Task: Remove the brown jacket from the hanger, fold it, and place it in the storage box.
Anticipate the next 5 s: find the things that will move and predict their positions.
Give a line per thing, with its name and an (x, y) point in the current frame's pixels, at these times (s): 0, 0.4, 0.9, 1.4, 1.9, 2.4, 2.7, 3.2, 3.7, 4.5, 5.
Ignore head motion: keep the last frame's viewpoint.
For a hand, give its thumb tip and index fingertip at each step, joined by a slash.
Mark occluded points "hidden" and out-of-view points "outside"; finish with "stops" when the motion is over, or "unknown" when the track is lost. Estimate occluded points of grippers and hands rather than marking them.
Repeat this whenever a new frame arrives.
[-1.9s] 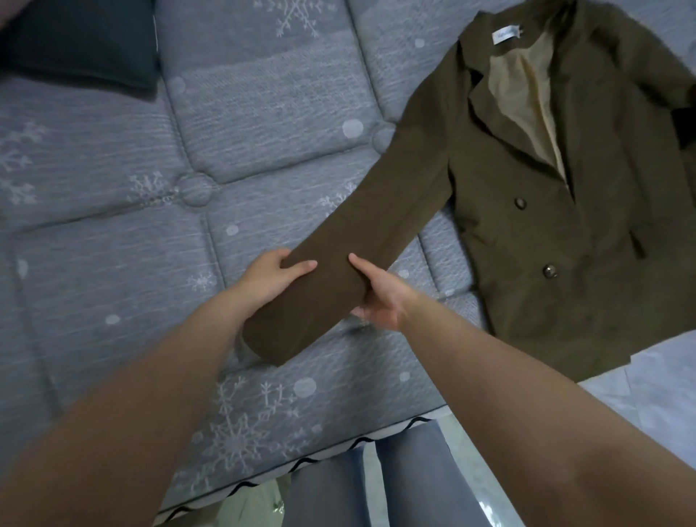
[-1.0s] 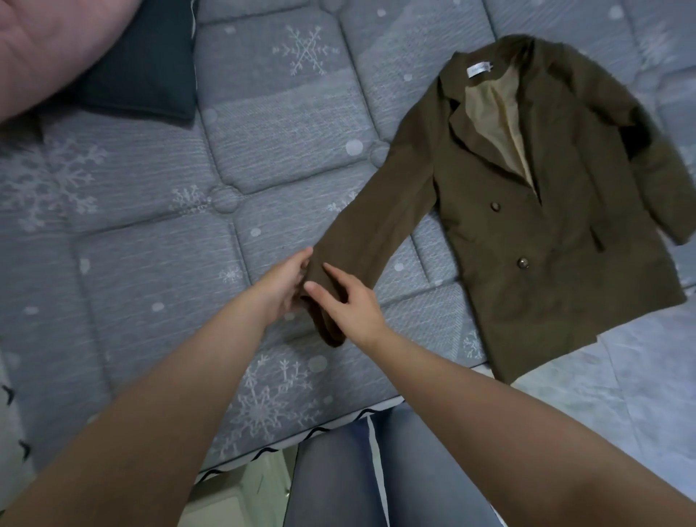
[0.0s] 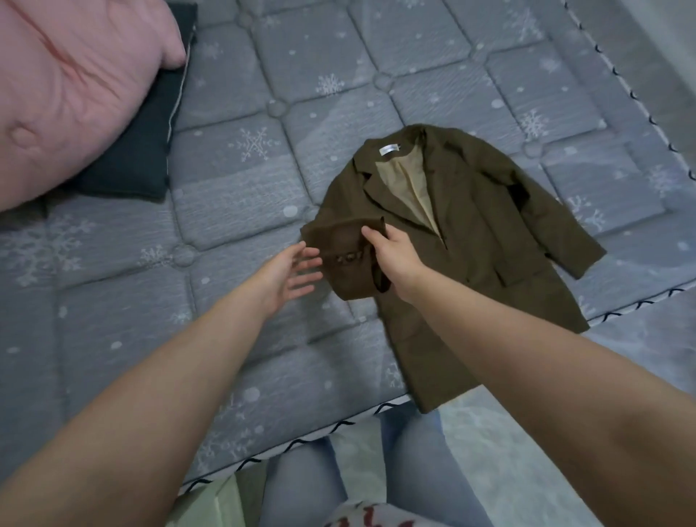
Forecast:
brown jacket: (451, 252) (464, 264) (471, 261) (457, 257) (446, 251) (441, 253) (446, 253) (444, 246) (449, 242) (433, 255) (438, 257)
left hand: (306, 246)/(321, 255) (395, 255)/(404, 259) (434, 248)/(428, 251) (400, 230)/(400, 225) (376, 230)/(372, 221) (338, 203)/(320, 206) (342, 193)/(329, 205) (346, 192)/(330, 200) (371, 195)/(369, 180) (438, 246)/(430, 223) (454, 251)/(445, 225)
right hand: (363, 230)/(355, 229) (475, 200)/(461, 203) (522, 197)/(506, 201) (507, 198)/(503, 200) (486, 202)/(513, 182) (381, 228)/(375, 201) (363, 218)/(366, 214) (376, 203)/(382, 209) (398, 211)/(398, 199) (439, 247)/(446, 226) (471, 240)/(465, 223)

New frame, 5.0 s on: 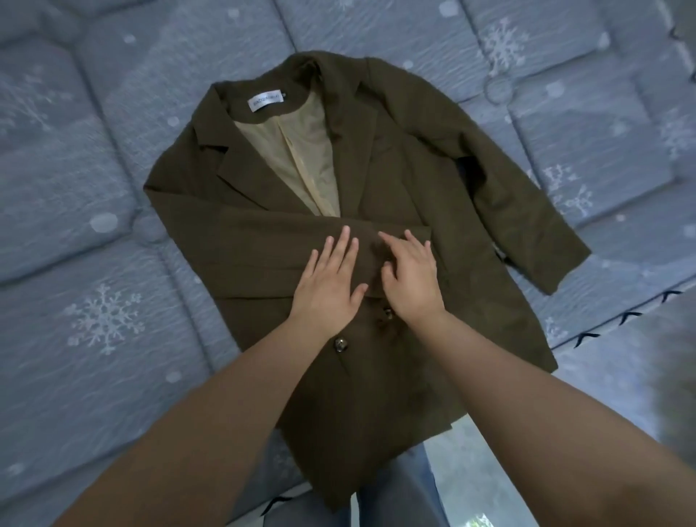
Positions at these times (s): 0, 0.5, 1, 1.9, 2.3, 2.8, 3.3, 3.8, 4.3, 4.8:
brown jacket: (359, 266) (341, 264) (341, 264) (343, 262) (329, 267) (327, 282) (329, 277) (325, 274) (334, 270) (337, 266)
left hand: (364, 280)/(353, 236) (413, 281)/(424, 271) (508, 288)/(508, 271) (541, 223)/(508, 213) (492, 188)/(467, 196) (506, 167)/(516, 173) (487, 132)/(478, 151) (458, 118)/(452, 141) (488, 88)/(492, 101) (582, 126)/(548, 93)
right hand: (392, 262)/(385, 231) (467, 281)/(461, 243) (536, 290)/(523, 266) (563, 245)/(555, 204) (524, 196)/(533, 155) (543, 138)/(533, 145) (560, 112)/(560, 104) (560, 99)/(535, 125) (570, 132)/(551, 134) (590, 136)/(569, 143)

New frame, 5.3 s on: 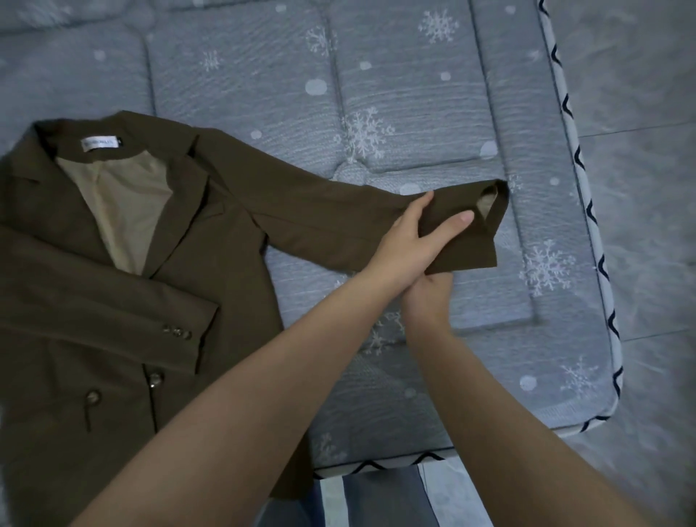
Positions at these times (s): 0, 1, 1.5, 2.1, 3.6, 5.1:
brown jacket: (147, 310) (53, 363) (74, 336) (115, 307) (137, 299) (130, 409)
left hand: (469, 214)/(434, 194) (53, 305)/(56, 285) (35, 339)/(46, 316) (142, 306)/(127, 268) (26, 162)/(14, 137) (41, 502)/(48, 485)
right hand: (413, 261)/(410, 259) (132, 346)/(60, 282) (61, 373)/(49, 303) (165, 250)/(170, 208) (175, 145)/(179, 113) (235, 434)/(233, 417)

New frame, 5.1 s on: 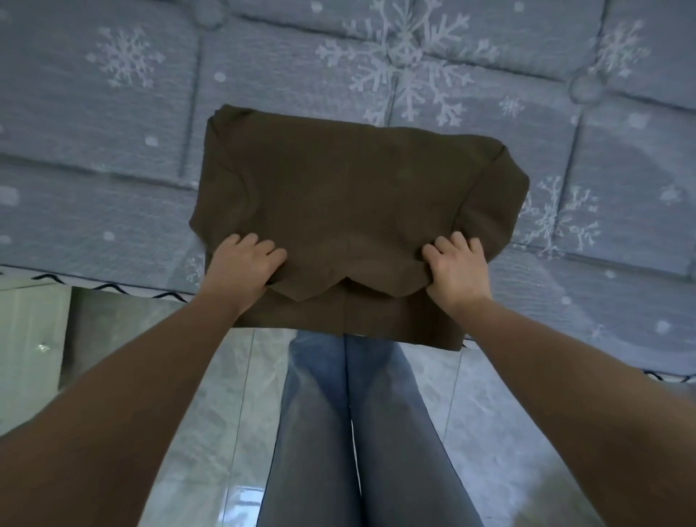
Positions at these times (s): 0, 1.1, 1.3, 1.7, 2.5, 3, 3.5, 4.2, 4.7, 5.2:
brown jacket: (353, 223) (344, 244) (346, 243) (352, 243) (345, 239) (348, 244) (347, 244) (349, 247) (353, 240) (335, 242)
left hand: (258, 274)/(268, 263) (277, 225)/(282, 204) (272, 170)/(260, 137) (255, 145)/(225, 125) (340, 209)/(333, 171) (305, 193)/(283, 159) (331, 240)/(318, 205) (396, 293)/(373, 261) (486, 324)/(426, 287) (441, 323)/(420, 286)
right hand: (436, 276)/(435, 262) (409, 235)/(413, 215) (420, 203)/(429, 173) (441, 182)/(464, 166) (349, 214)/(349, 181) (455, 215)/(488, 193) (405, 256)/(422, 227) (437, 283)/(410, 237) (462, 230)/(451, 185) (453, 213)/(461, 177)

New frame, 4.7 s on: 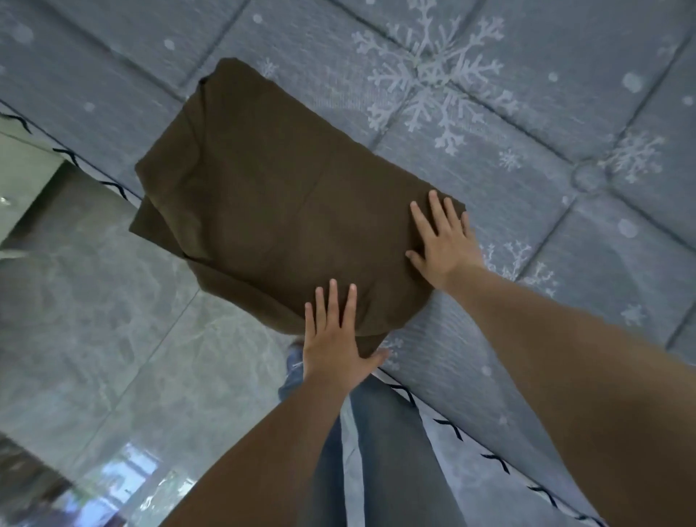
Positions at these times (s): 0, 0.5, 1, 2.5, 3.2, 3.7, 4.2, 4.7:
brown jacket: (299, 206) (286, 206) (280, 206) (180, 162) (203, 168) (207, 160) (195, 151) (214, 174)
left hand: (390, 348)/(349, 285) (356, 335)/(348, 285) (337, 333)/(349, 283) (106, 236)/(143, 205) (121, 193)/(116, 193) (181, 172)/(160, 144) (196, 182)/(167, 153) (205, 197)/(180, 168)
right hand: (410, 249)/(417, 200) (411, 231)/(435, 204) (421, 205)/(432, 192) (211, 28)/(223, 43) (217, 46)/(241, 46) (203, 168)/(180, 140) (193, 166)/(178, 129) (268, 115)/(268, 83)

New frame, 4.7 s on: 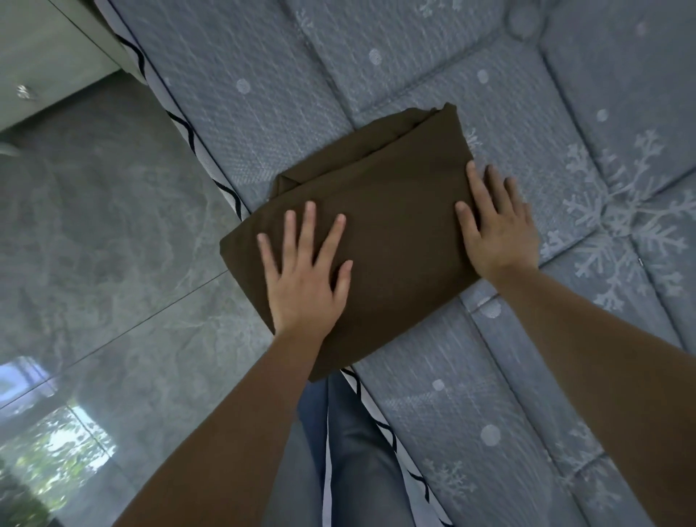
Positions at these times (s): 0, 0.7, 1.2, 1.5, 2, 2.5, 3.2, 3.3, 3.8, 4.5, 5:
brown jacket: (364, 237) (367, 242) (370, 262) (368, 260) (367, 262) (365, 255) (369, 241) (367, 234) (344, 197) (346, 191) (349, 196)
left hand: (344, 261)/(330, 217) (324, 329)/(311, 341) (292, 331)/(283, 334) (273, 329)/(236, 332) (277, 342)/(284, 308) (294, 372)/(294, 311) (266, 324)/(276, 305) (249, 286)/(248, 278) (195, 170)/(215, 207) (317, 211)/(283, 177) (316, 212)/(282, 177)
right hand: (460, 203)/(473, 165) (462, 216)/(491, 214) (461, 265)/(471, 268) (462, 256)/(479, 247) (488, 295)/(516, 229) (486, 308)/(477, 260) (486, 279)/(485, 246) (486, 251)/(491, 224) (452, 127)/(468, 155) (432, 106)/(464, 114) (357, 184)/(355, 138)

